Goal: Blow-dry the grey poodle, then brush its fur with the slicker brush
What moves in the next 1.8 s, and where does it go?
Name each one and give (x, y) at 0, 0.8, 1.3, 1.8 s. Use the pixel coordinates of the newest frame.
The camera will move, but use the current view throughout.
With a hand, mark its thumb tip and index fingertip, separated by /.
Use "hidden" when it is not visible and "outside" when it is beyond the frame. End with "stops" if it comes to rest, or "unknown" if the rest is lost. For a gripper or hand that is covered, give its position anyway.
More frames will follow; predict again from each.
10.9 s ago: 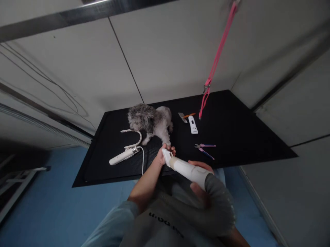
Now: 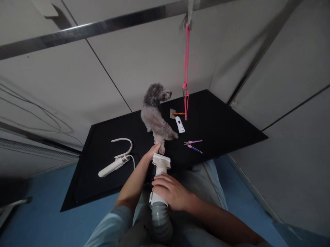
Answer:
white blow-dryer nozzle with grey hose: (160, 177) (168, 178) (180, 166) (191, 162)
left hand: (161, 140)/(164, 148) (162, 140)/(163, 144) (167, 146)/(164, 144) (168, 143)/(168, 142)
right hand: (156, 195)/(152, 190) (166, 197)/(164, 190) (181, 178)/(186, 164) (201, 168)/(204, 160)

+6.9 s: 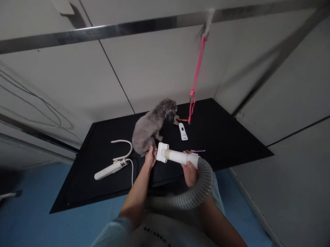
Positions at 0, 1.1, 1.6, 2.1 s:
white blow-dryer nozzle with grey hose: (177, 156) (165, 153) (166, 157) hidden
left hand: (153, 145)/(157, 147) (148, 153)/(151, 155) (146, 150)/(150, 148) (148, 148)/(151, 153)
right hand: (187, 161)/(188, 154) (174, 154)/(178, 149) (174, 159)/(177, 153) unknown

